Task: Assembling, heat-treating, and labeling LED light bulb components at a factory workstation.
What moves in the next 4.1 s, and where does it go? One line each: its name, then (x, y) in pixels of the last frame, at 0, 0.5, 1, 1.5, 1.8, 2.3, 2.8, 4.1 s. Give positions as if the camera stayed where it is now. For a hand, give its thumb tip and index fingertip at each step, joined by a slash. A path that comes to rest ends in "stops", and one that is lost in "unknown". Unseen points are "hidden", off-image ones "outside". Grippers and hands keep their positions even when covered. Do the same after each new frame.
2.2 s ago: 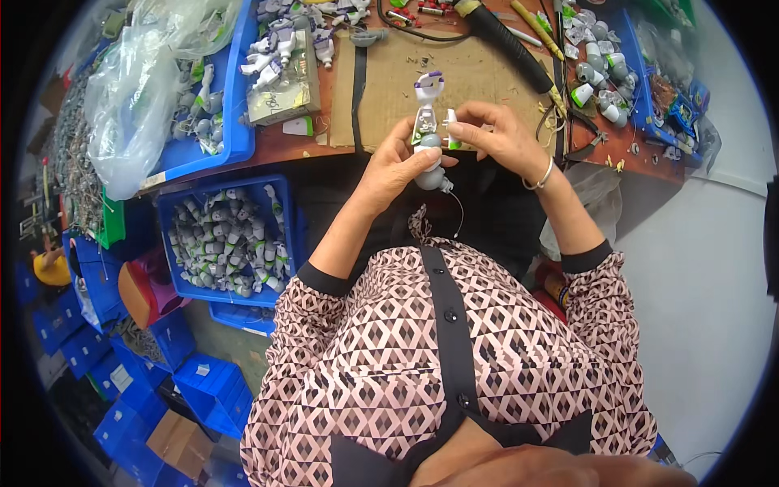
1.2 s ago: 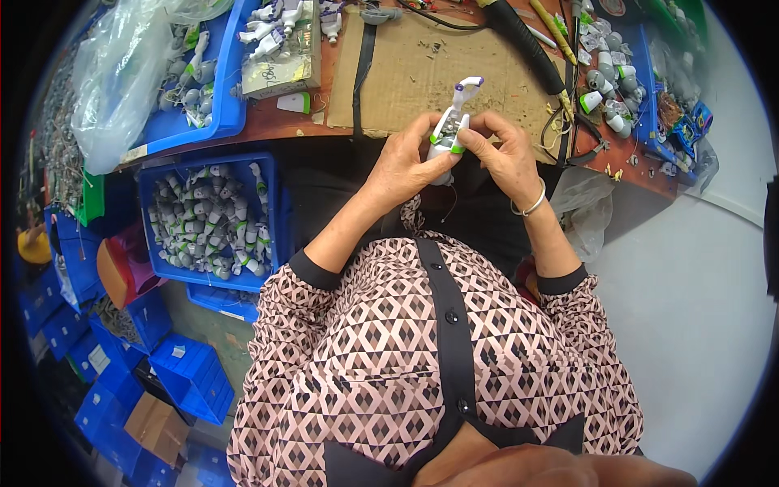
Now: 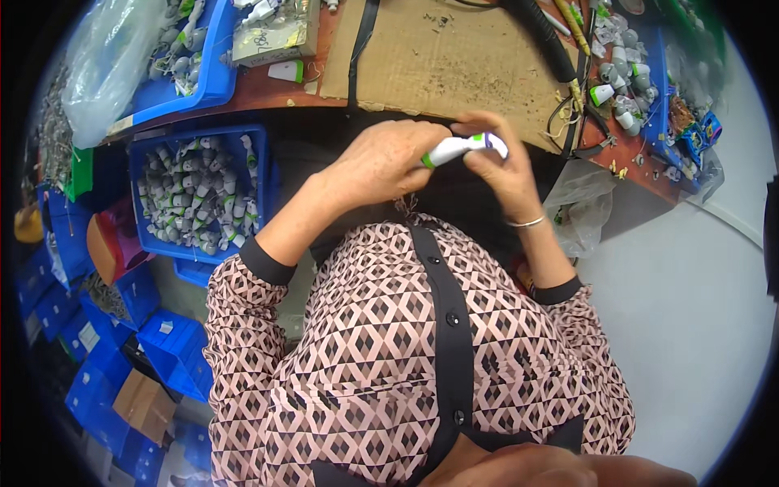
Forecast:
white, green and grey toy arm assembly: (443, 152) (428, 166) (405, 154) (402, 140) (404, 128) (390, 111) (382, 103) (394, 81)
black electric screwdriver: (542, 33) (542, 33) (542, 33) (542, 33) (530, 4) outside outside outside
white plastic cover shell with green stripe: (446, 151) (432, 165) (416, 136) (411, 122) (407, 112) (390, 100) (381, 92) (392, 68)
left hand: (427, 163)/(440, 143) (437, 172)/(420, 162) (413, 132)/(425, 161) (392, 107)/(415, 146) (412, 106)/(422, 125) (403, 96)/(406, 103) (397, 90)/(394, 94) (414, 78)/(412, 66)
right hand: (468, 150)/(465, 121) (456, 160)/(454, 153) (444, 106)/(426, 114) (421, 86)/(417, 96) (500, 8)/outside outside outside unknown

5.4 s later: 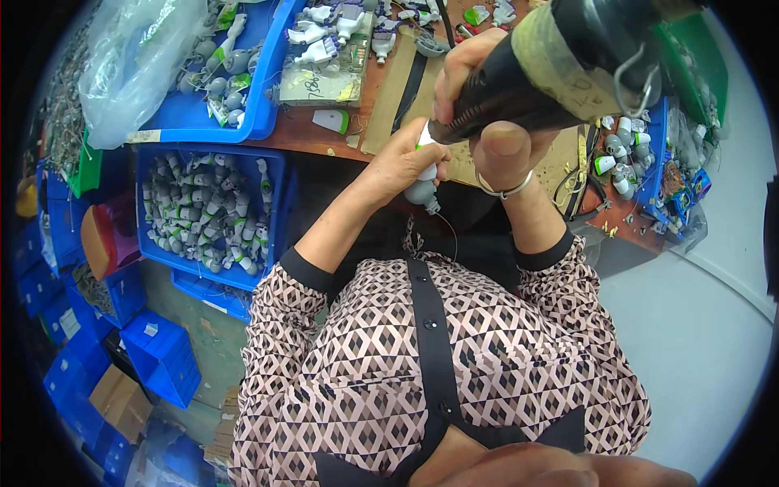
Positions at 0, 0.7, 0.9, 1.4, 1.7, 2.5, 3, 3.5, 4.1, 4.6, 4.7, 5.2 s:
white, green and grey toy arm assembly: (425, 158) (427, 155) (429, 158) (428, 175) (424, 175) (444, 141) (446, 148) (426, 143) (429, 155) (454, 168) stops
black electric screwdriver: (548, 71) (534, 78) (541, 84) (555, 101) (555, 101) (555, 101) (555, 101) (555, 101) (580, 100) (650, 167) (647, 165) (626, 167)
white plastic cover shell with green stripe: (425, 138) (432, 153) (433, 155) (429, 174) (426, 175) (443, 130) (448, 135) (427, 132) (431, 150) (455, 157) stops
left hand: (445, 150)/(447, 146) (448, 172)/(438, 134) (449, 176)/(439, 138) (437, 181)/(431, 163) (437, 180)/(434, 172) (446, 147)/(445, 111) (440, 142)/(445, 116) (442, 153)/(431, 113) (451, 177)/(429, 127) (468, 173)/(466, 144) (469, 172)/(469, 146) (470, 167)/(472, 155)
right hand: (505, 150)/(457, 76) (525, 74)/(542, 52) (531, 80)/(548, 61) (453, 163)/(458, 157) (451, 168)/(448, 151) (460, 172)/(431, 159) (463, 171)/(429, 170) (498, 143)/(502, 132) (584, 90)/(583, 67) (648, 193)/(659, 97) (640, 202)/(658, 91) (582, 212)/(605, 99)

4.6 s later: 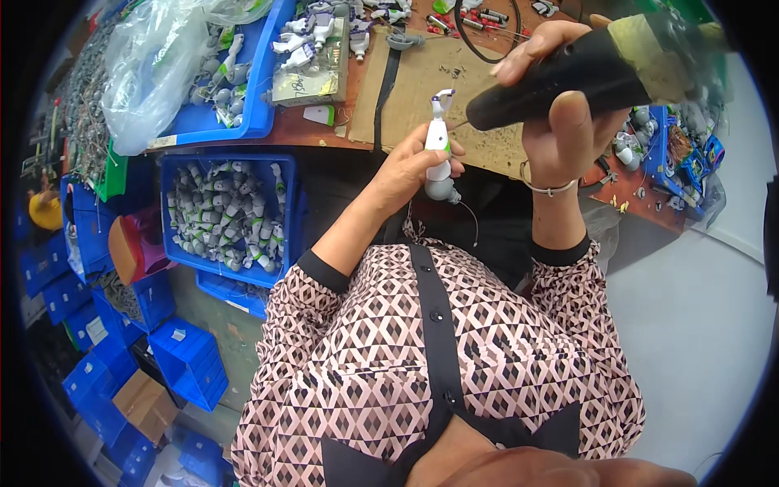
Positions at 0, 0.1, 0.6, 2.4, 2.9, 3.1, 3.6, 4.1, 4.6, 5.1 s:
white, green and grey toy arm assembly: (438, 147) (438, 146) (435, 148) (430, 140) (428, 144) (430, 142) (416, 126) (424, 130) (422, 137) (403, 128)
black electric screwdriver: (584, 75) (576, 72) (554, 81) (568, 71) (541, 57) (550, 56) (503, 39) (512, 53) stops
white plastic cover shell with green stripe: (438, 136) (438, 136) (435, 134) (431, 128) (431, 130) (431, 129) (417, 117) (428, 125) (425, 127) (546, 176)
left hand: (449, 149)/(450, 125) (450, 148)/(453, 127) (451, 144)/(456, 135) (444, 140)/(449, 129) (445, 142)/(449, 133) (446, 142)/(450, 132) (432, 141)/(421, 107) (432, 153)/(411, 99) (430, 151)/(420, 131) (402, 132)/(411, 127)
right hand: (586, 99)/(585, 11) (573, 106)/(581, 6) (509, 131)/(528, 31) (581, 71)/(559, 6) (530, 60)/(523, 2) (573, 51)/outside (479, 32)/(493, 9) (425, 147)/(426, 100) (426, 142)/(424, 116) (551, 192)/(547, 169)

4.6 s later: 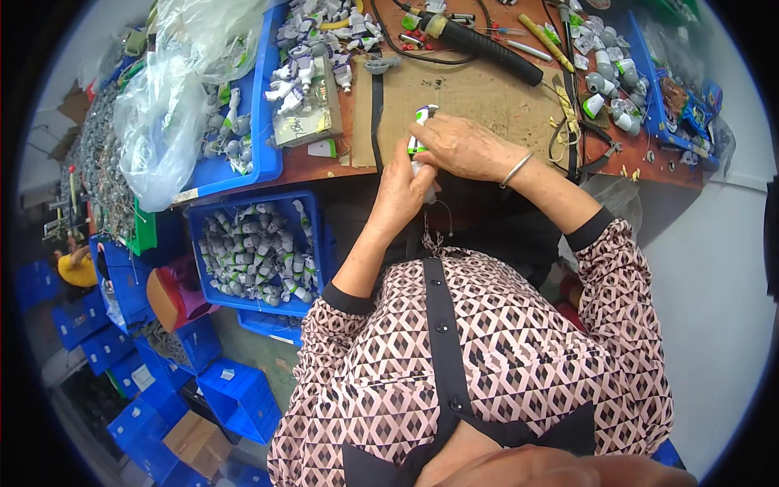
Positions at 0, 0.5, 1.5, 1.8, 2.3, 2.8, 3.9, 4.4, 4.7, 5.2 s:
white, green and grey toy arm assembly: (420, 151) (400, 146) (467, 147) (466, 149) (421, 125) (401, 125) (406, 124) (425, 129) (431, 139) (433, 149)
white plastic cover shell with green stripe: (420, 141) (547, 162) hidden hidden hidden hidden hidden hidden hidden hidden
white plastic cover shell with green stripe: hidden hidden hidden hidden hidden hidden hidden (615, 193) (501, 127) (481, 110)
left hand: (429, 163)/(418, 145) (399, 150)/(408, 144) (472, 158)/(474, 131) (474, 165)/(473, 129) (420, 125)/(426, 105) (396, 121)/(407, 108) (397, 125)/(410, 110) (417, 128)/(429, 112) (432, 142)/(438, 121) (440, 155)/(439, 129)
right hand: (423, 155)/(417, 131) (554, 176)/(546, 155) (477, 182)/(457, 187) (480, 185)/(462, 188) (587, 204)/(576, 205) (579, 194)/(580, 194) (586, 206)/(587, 205) (612, 201)/(611, 192) (506, 129)/(509, 116) (483, 117)/(484, 97)

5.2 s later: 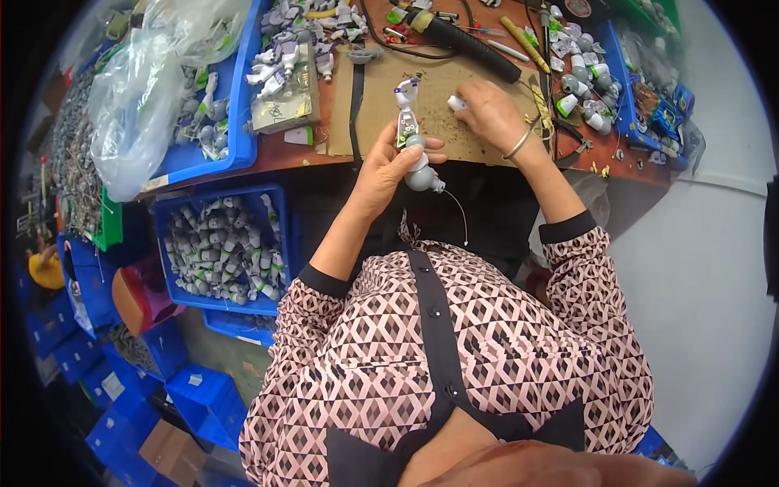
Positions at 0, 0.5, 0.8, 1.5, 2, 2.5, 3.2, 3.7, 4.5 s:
white, green and grey toy arm assembly: (411, 139) (420, 145) (422, 145) (443, 147) (450, 159) (416, 178) (392, 183) (393, 168) (399, 196)
white plastic cover shell with green stripe: (458, 105) (433, 137) (434, 143) (445, 144) (452, 155) (417, 178) (397, 165) (395, 167) (407, 176)
left hand: (419, 144)/(417, 121) (432, 157)/(428, 127) (436, 165)/(424, 131) (450, 170)/(431, 104) (454, 181)/(441, 116) (427, 184)/(418, 171) (381, 159)/(406, 183) (408, 170)/(399, 165) (409, 178)/(408, 197)
right hand: (459, 111)/(461, 93) (435, 139)/(432, 129) (433, 144)/(433, 135) (442, 146)/(435, 129) (462, 143)/(448, 129) (439, 170)/(438, 158) (458, 36)/(473, 19) (420, 166)/(414, 141) (410, 165)/(416, 160)

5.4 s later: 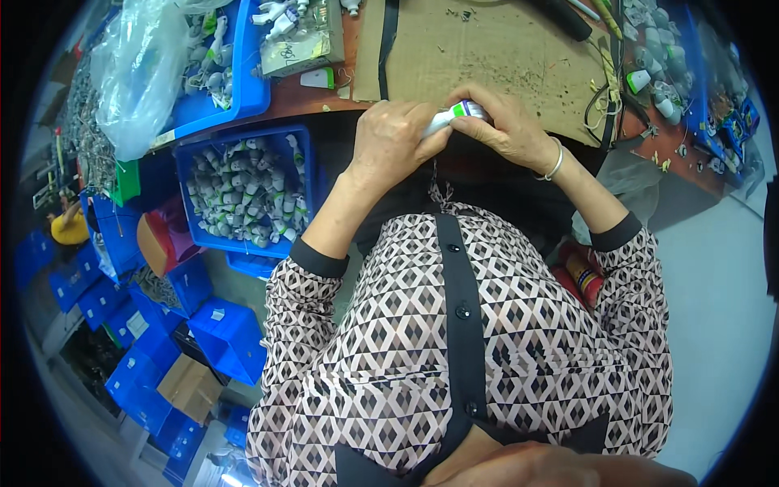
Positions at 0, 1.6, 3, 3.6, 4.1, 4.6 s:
white, green and grey toy arm assembly: (433, 125) (426, 106) (429, 102) (438, 87) stops
white plastic cover shell with green stripe: (436, 124) (429, 101) (432, 99) (441, 83) (448, 77) (440, 81)
left hand: (445, 130)/(426, 126) (439, 103)/(423, 104) (446, 102)/(425, 102) (454, 110)/(433, 63) (454, 108)/(429, 57) (448, 110)/(437, 80)
right hand: (458, 119)/(457, 105) (441, 85)/(440, 70) (448, 80)/(447, 65) (469, 49)/(466, 29) (442, 94)/(448, 57) (438, 95)/(446, 77)

